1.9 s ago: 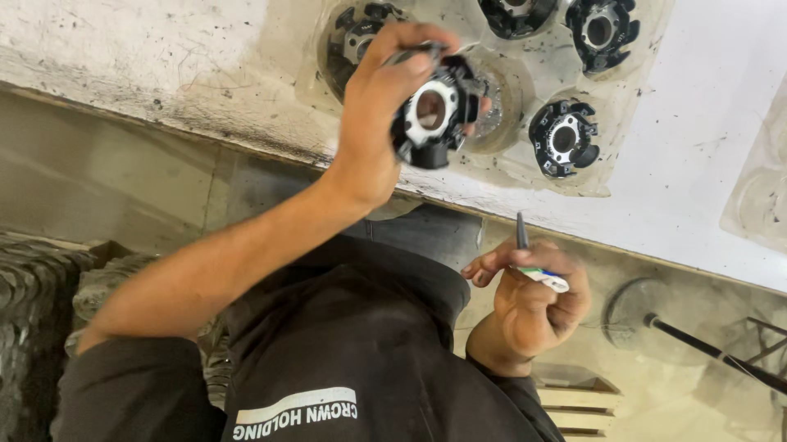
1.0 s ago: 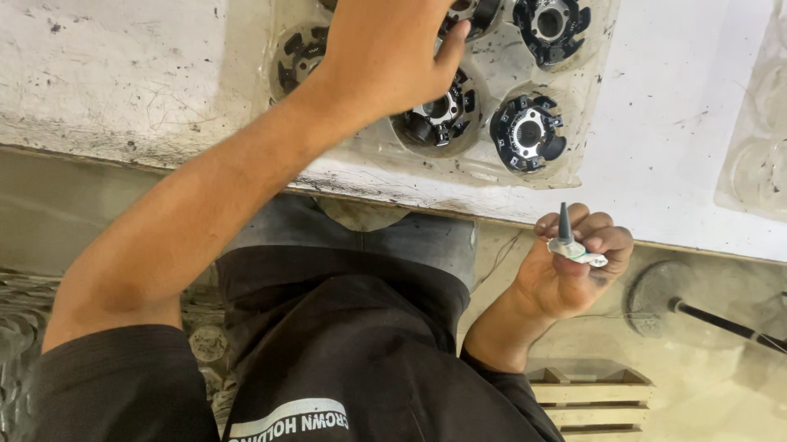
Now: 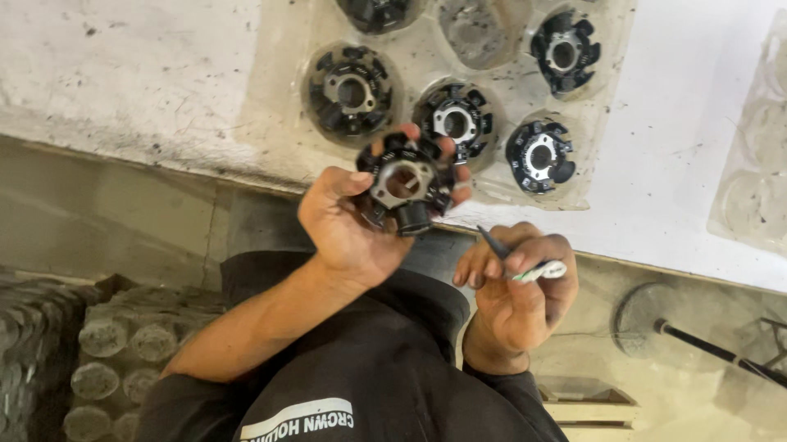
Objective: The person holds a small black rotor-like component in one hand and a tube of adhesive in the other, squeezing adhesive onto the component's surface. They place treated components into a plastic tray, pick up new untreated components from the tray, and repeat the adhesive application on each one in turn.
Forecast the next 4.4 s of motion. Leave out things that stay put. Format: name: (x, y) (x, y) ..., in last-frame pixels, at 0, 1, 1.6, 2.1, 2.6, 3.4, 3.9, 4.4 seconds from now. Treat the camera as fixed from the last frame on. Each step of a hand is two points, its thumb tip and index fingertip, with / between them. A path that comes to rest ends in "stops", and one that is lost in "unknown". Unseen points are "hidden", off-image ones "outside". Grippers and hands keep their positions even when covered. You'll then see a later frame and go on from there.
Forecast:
black rotor with metal hub: (405, 182) (410, 218) (381, 174) (377, 243) (390, 246) (394, 226) (447, 70) hidden
squeezed adhesive tube with dark nozzle: (523, 266) (484, 292) (488, 291) (482, 311) (496, 318) (490, 320) (525, 296) (532, 262)
left hand: (360, 173)/(417, 129) (387, 192)/(437, 176) (378, 176)/(410, 113) (427, 283)/(459, 217) (444, 285)/(479, 224) (430, 261)/(465, 202) (423, 25)/(452, 34) (518, 43)/(561, 14)
right hand: (527, 277)/(518, 262) (475, 291)/(469, 296) (496, 300)/(474, 291) (484, 322)/(463, 308) (480, 311)/(472, 317) (482, 316)/(469, 320) (518, 295)/(510, 288) (513, 284)/(530, 239)

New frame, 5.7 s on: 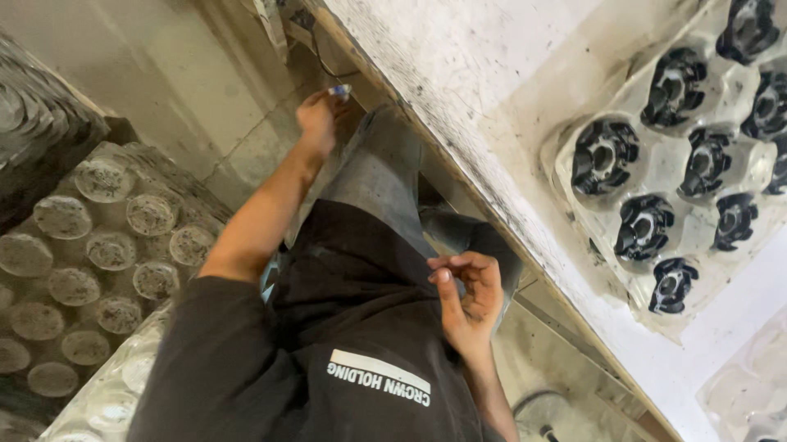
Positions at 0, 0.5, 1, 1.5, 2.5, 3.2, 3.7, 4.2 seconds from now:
black rotor with metal hub: (644, 227) (644, 227) (644, 227) (644, 227) (461, 323) (609, 343) (774, 358) (774, 358)
black rotor with metal hub: (707, 162) (707, 162) (707, 162) (707, 162) (501, 257) (660, 295) outside outside
clear plastic tray full of rotors: (695, 153) (695, 153) (695, 153) (612, 133) (527, 188) (702, 244) outside outside
left hand: (336, 84)/(336, 71) (353, 23)/(353, 7) (401, 195)/(385, 178) (544, 1)/outside (332, 147)/(341, 119) (495, 192)/(508, 166) (436, 158)/(450, 131) (247, 29)/(255, 0)
right hand: (443, 271)/(456, 260) (499, 294)/(512, 285) (776, 323)/outside (647, 259)/(627, 247) (455, 310)/(456, 296) (559, 327)/(561, 319) (555, 253)/(568, 241) (439, 182)/(450, 155)

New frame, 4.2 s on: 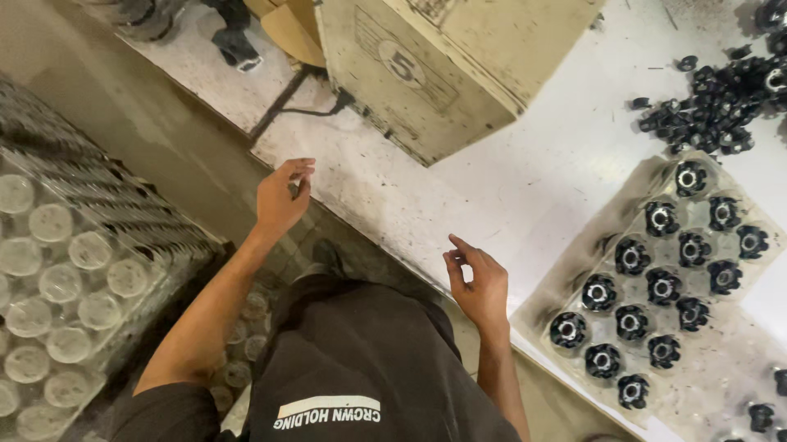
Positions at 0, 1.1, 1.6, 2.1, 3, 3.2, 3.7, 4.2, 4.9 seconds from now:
brown cardboard box with flap lid: (293, 27) hidden (352, 60) (348, 46) (356, 40) (349, 39) (342, 30) (380, 58) (380, 58)
full white and blue adhesive tube: hidden hidden hidden hidden hidden hidden hidden (364, 58) (370, 127)
right hand: (447, 255)/(451, 236) (402, 235)/(404, 213) (374, 235)/(379, 212) (374, 229)/(383, 208) (381, 228)/(391, 207) (386, 235)/(397, 215) (386, 231)/(394, 210) (388, 164)/(408, 150) (380, 206)/(384, 202)

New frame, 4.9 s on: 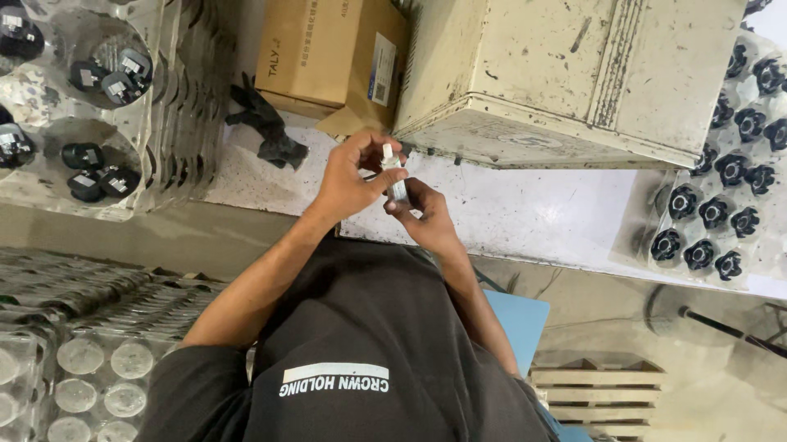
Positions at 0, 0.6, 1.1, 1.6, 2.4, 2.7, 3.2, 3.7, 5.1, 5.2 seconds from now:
brown cardboard box with flap lid: (330, 59) (330, 59) (303, 62) (276, 65) (276, 68) (284, 75) (275, 72) (300, 103) stops
full white and blue adhesive tube: (395, 178) (426, 180) (417, 185) stops
translucent pointed nozzle: hidden hidden hidden hidden hidden hidden hidden (366, 191) (408, 228) (405, 229)
left hand: (399, 170)/(394, 148) (340, 149)/(329, 118) unknown
right hand: (390, 201)/(392, 195) (417, 196)/(434, 186) (397, 211)/(402, 194) (367, 123)/(366, 102) (321, 63)/(324, 65) (311, 92)/(311, 74) (358, 122)/(360, 109) (352, 195)/(355, 176) (424, 231)/(428, 220) (417, 232)/(419, 221)

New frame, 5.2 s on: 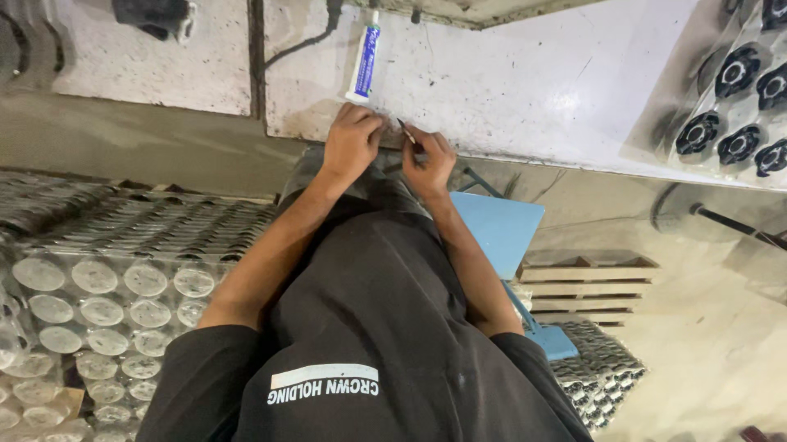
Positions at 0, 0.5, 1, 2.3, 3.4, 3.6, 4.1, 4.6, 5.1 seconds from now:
full white and blue adhesive tube: (364, 59) (364, 59) (364, 59) (364, 59) (368, 156) (358, 154) (392, 223) (357, 202) (402, 190)
small blade with taped handle: (407, 133) (389, 129) (387, 130) (399, 133) (385, 66) stops
left hand: (393, 115)/(391, 112) (377, 121)/(372, 125) (374, 125)/(373, 125) (370, 123)/(372, 110) (348, 91)/(339, 76) (353, 96)/(350, 88) (373, 154)/(378, 143) (341, 160)/(343, 165) (298, 123)/(270, 138)
right hand: (403, 127)/(404, 112) (394, 133)/(386, 117) (395, 136)/(384, 117) (399, 132)/(399, 114) (380, 94)/(360, 99) (382, 98)/(380, 114) (392, 131)/(384, 159) (380, 182)/(387, 161) (426, 167)/(429, 156)

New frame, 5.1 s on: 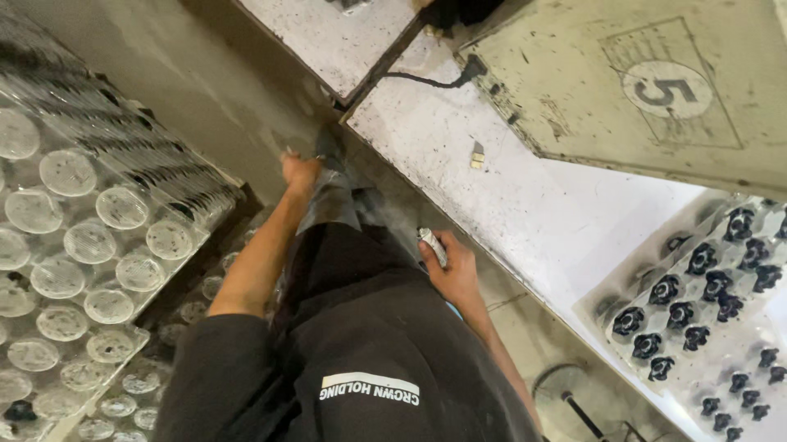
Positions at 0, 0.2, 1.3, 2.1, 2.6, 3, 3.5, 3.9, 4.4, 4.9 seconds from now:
full white and blue adhesive tube: (433, 246) (431, 255) (451, 235) (467, 257) (467, 290) (516, 279) (501, 277) (507, 283) (510, 304) (508, 331)
translucent pointed nozzle: hidden hidden (439, 195) (486, 225) (505, 251) (534, 250) (517, 247) (524, 248) (531, 281) (557, 327)
left hand: (328, 144)/(294, 139) (352, 121)/(322, 116) (441, 203)/(441, 201) (487, 238)/(491, 228) (510, 258)/(511, 245) (534, 263)/(544, 239) (524, 257)/(529, 223) (533, 256)/(525, 222) (537, 297)/(530, 258) (555, 336)/(581, 305)
right hand: (422, 242)/(429, 235) (420, 253)/(428, 247) (446, 236)/(478, 220) (475, 255)/(512, 257) (495, 275)/(484, 267) (526, 279)/(559, 278) (525, 289)/(526, 266) (513, 302)/(536, 284) (513, 329)/(542, 322) (524, 340)/(508, 323)

